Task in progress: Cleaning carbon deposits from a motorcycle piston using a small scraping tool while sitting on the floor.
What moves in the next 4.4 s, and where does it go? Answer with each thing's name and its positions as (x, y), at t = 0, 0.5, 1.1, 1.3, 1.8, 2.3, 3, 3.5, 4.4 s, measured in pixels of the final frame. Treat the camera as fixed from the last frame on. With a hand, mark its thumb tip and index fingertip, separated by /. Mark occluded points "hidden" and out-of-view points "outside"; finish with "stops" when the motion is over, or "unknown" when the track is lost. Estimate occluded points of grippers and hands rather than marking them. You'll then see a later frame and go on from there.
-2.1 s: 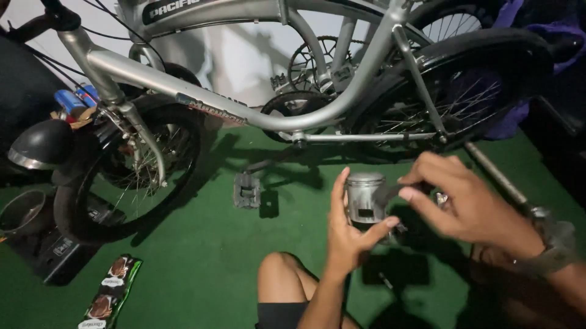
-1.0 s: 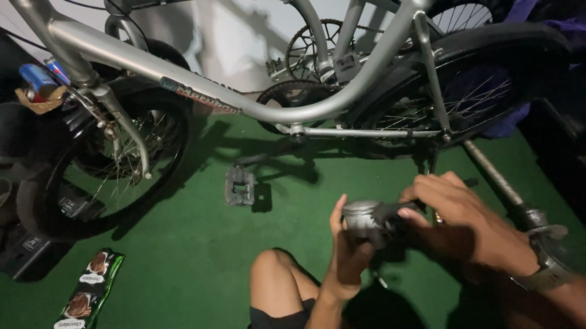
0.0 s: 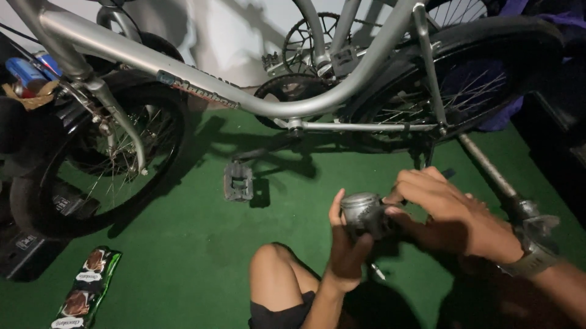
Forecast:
silver metal piston: (363, 215) (357, 213) (360, 212) (357, 210) (360, 212) (353, 174) (369, 185) (366, 189) (370, 196)
small dark flat scraping tool: (380, 209) (380, 203) (378, 206) (376, 212) (383, 211) (383, 178) (399, 185) (389, 201) (390, 204)
left hand: (368, 233)/(341, 194) (362, 232)/(336, 191) (365, 235)/(334, 187) (360, 235)/(331, 186) (368, 239)/(338, 189) (362, 201)/(330, 154) (377, 211)/(350, 167) (375, 214)/(347, 172) (376, 214)/(361, 180)
right hand: (389, 212)/(393, 215) (391, 207)/(390, 203) (391, 211)/(388, 203) (389, 214)/(388, 209) (398, 215)/(397, 209) (396, 182)/(389, 172) (410, 187)/(409, 183) (401, 203)/(402, 200) (405, 203)/(399, 198)

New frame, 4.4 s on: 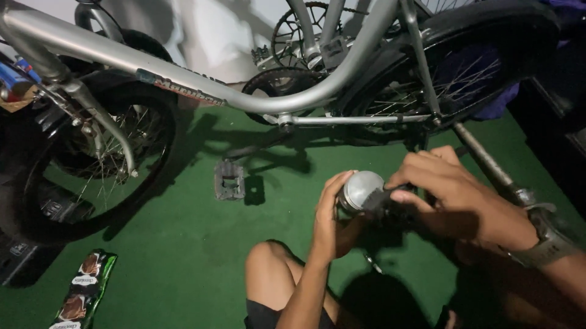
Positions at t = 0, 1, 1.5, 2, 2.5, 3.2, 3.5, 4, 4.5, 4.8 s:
silver metal piston: (361, 192) (363, 196) (362, 198) (351, 199) (360, 190) (345, 218) (347, 217) (342, 219) (342, 219) hidden
small dark flat scraping tool: (380, 199) (384, 194) (379, 203) (379, 200) (392, 173) (398, 173) (401, 183) (403, 187) (426, 157) (417, 155)
spark plug: (374, 264) (374, 264) (374, 264) (374, 264) (374, 264) (374, 264) (374, 264) (377, 263) (374, 177) (353, 174)
left hand: (367, 210)/(351, 175) (371, 210)/(349, 175) (362, 208)/(349, 177) (365, 210)/(347, 176) (358, 210)/(350, 177) (338, 232)/(340, 210) (340, 239)/(340, 202) (367, 257)/(374, 251) (377, 183)/(379, 174) (357, 187)/(355, 176)
right hand: (395, 197)/(389, 193) (399, 195)/(396, 188) (395, 207)/(401, 206) (397, 204)/(400, 201) (409, 173)/(411, 168) (415, 174)/(415, 168) (414, 184)/(416, 181) (417, 189)/(416, 184) (445, 162)/(442, 156) (433, 166)/(422, 154)

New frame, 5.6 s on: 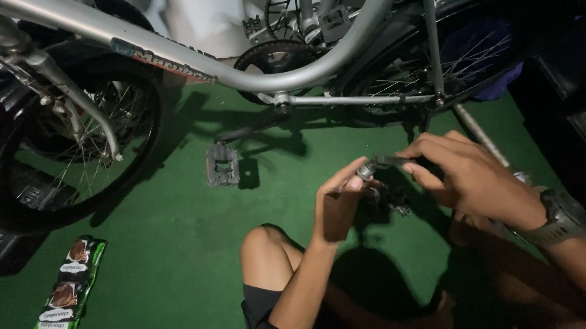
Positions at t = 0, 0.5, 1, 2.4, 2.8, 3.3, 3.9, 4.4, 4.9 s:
small dark flat scraping tool: (390, 161) (382, 173) (391, 173) (389, 175) (387, 174) (385, 173) (378, 172) (370, 167) (375, 170)
spark plug: (364, 173) (370, 180) (379, 183) (380, 184) (383, 182) (394, 178) (399, 175) (381, 173) (374, 180)
left hand: (360, 182)/(364, 160) (370, 187)/(368, 169) (377, 194)/(373, 176) (375, 196)/(372, 177) (371, 194)/(369, 175) (362, 191)/(360, 173) (359, 187)/(356, 173) (350, 180)/(347, 164) (355, 180)/(351, 163)
right hand: (409, 173)/(400, 160) (406, 177)/(396, 181) (411, 178)/(407, 178) (411, 178)/(404, 172) (408, 179)/(402, 173) (403, 175)/(397, 171) (394, 178)/(389, 173) (385, 170)/(381, 164) (388, 173)/(384, 166)

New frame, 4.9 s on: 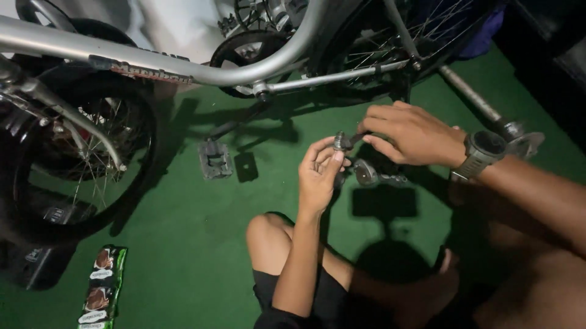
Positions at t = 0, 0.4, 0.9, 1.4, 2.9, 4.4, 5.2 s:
small dark flat scraping tool: (354, 140) (358, 140) (360, 139) (362, 139) (361, 144) (361, 153) (363, 150)
spark plug: (340, 143) (342, 145) (345, 145) (346, 146) (351, 152) (359, 169) (361, 166)
left hand: (340, 154)/(334, 138) (342, 155)/(337, 138) (345, 155)/(341, 138) (346, 156)/(342, 140) (352, 159)/(347, 142) (359, 168)/(356, 150) (362, 170)/(358, 152)
right hand: (366, 140)/(363, 134) (368, 139)/(369, 135) (372, 137)/(372, 133) (373, 138)/(373, 135) (372, 144)/(367, 141) (377, 151)/(362, 147) (376, 149)/(364, 143)

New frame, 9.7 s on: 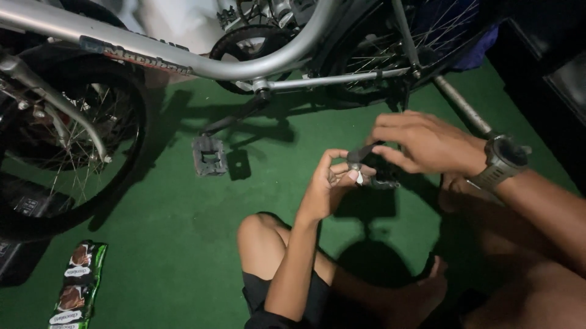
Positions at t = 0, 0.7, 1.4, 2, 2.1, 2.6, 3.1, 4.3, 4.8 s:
right hand: (380, 150)/(363, 140) (378, 147)/(367, 142) (379, 147)/(370, 141) (381, 149)/(373, 140) (380, 150)/(368, 145) (380, 152)/(369, 145) (376, 155)/(366, 151) (380, 148)/(374, 143) (371, 160)/(363, 156)

